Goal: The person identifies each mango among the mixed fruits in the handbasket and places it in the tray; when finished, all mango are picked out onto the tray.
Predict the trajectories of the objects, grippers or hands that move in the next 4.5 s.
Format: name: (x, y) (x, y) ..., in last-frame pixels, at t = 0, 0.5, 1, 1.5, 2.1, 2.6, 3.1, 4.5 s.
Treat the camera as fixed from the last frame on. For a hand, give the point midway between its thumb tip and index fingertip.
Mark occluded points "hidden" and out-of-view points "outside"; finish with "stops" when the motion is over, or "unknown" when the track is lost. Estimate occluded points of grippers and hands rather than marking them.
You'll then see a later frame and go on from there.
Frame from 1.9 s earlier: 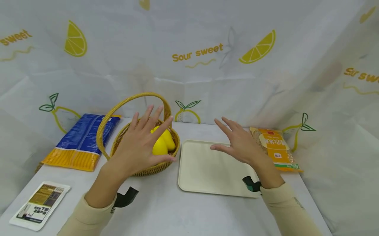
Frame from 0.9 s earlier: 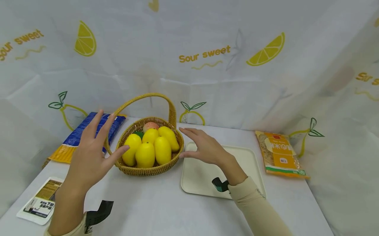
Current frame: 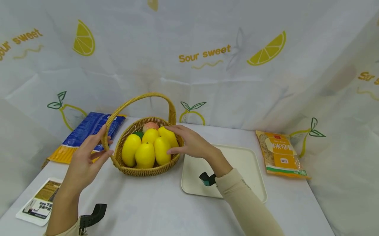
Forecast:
yellow mango: (162, 151) (162, 151) (162, 151) (162, 151) (162, 150) (165, 150) (165, 148) (196, 133)
right hand: (170, 140) (167, 142) (167, 143) (164, 145) (162, 147) (162, 150) (164, 146) (199, 125)

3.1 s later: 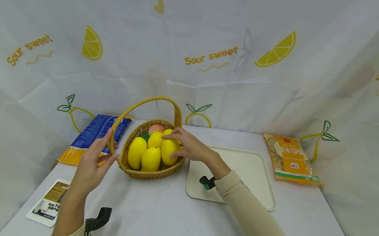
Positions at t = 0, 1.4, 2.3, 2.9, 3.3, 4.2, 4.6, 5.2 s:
yellow mango: (170, 151) (201, 136) (205, 154) stops
right hand: (169, 149) (205, 128) (209, 144) (207, 146) (206, 146) (210, 142) (209, 139) (197, 133)

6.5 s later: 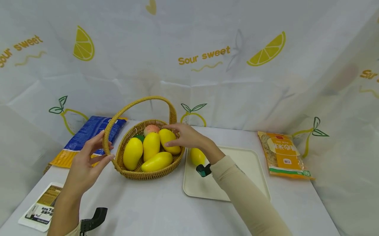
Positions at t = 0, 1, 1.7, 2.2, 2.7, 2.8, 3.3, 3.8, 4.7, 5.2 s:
yellow mango: (169, 142) (170, 143) (169, 146) (168, 147) (168, 147) (168, 147) (168, 147) (168, 146) (172, 138) (186, 132)
right hand: (167, 136) (163, 138) (165, 144) (165, 145) (166, 145) (166, 145) (166, 145) (167, 144) (172, 134) (187, 129)

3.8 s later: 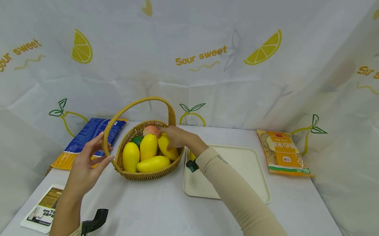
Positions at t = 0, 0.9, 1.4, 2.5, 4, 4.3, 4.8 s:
yellow mango: (168, 146) (171, 138) (185, 131) (213, 143) (215, 153) stops
right hand: (166, 145) (171, 134) (186, 129) (219, 139) (220, 147) stops

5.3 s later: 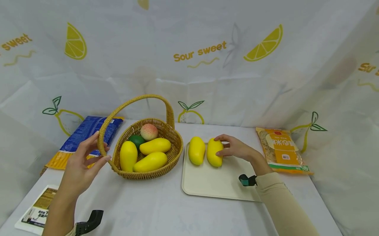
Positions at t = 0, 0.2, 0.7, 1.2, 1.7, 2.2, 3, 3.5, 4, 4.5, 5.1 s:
right hand: (219, 147) (219, 147) (219, 147) (221, 141) (219, 134) (209, 130) (187, 136) (174, 139) (162, 139) (158, 141) (157, 144)

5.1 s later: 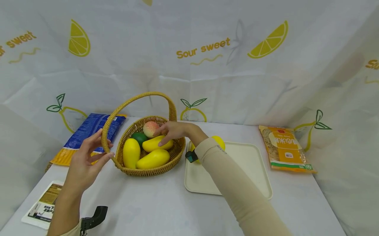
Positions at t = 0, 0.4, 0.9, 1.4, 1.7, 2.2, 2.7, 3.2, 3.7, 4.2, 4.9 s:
yellow mango: (158, 144) (157, 143) (158, 145) (158, 146) (160, 146) (161, 145) (161, 144) (161, 141) (167, 139) (183, 134) (220, 126)
right hand: (160, 142) (158, 143) (157, 145) (159, 146) (160, 145) (161, 144) (161, 143) (160, 139) (166, 135) (185, 129) (225, 125)

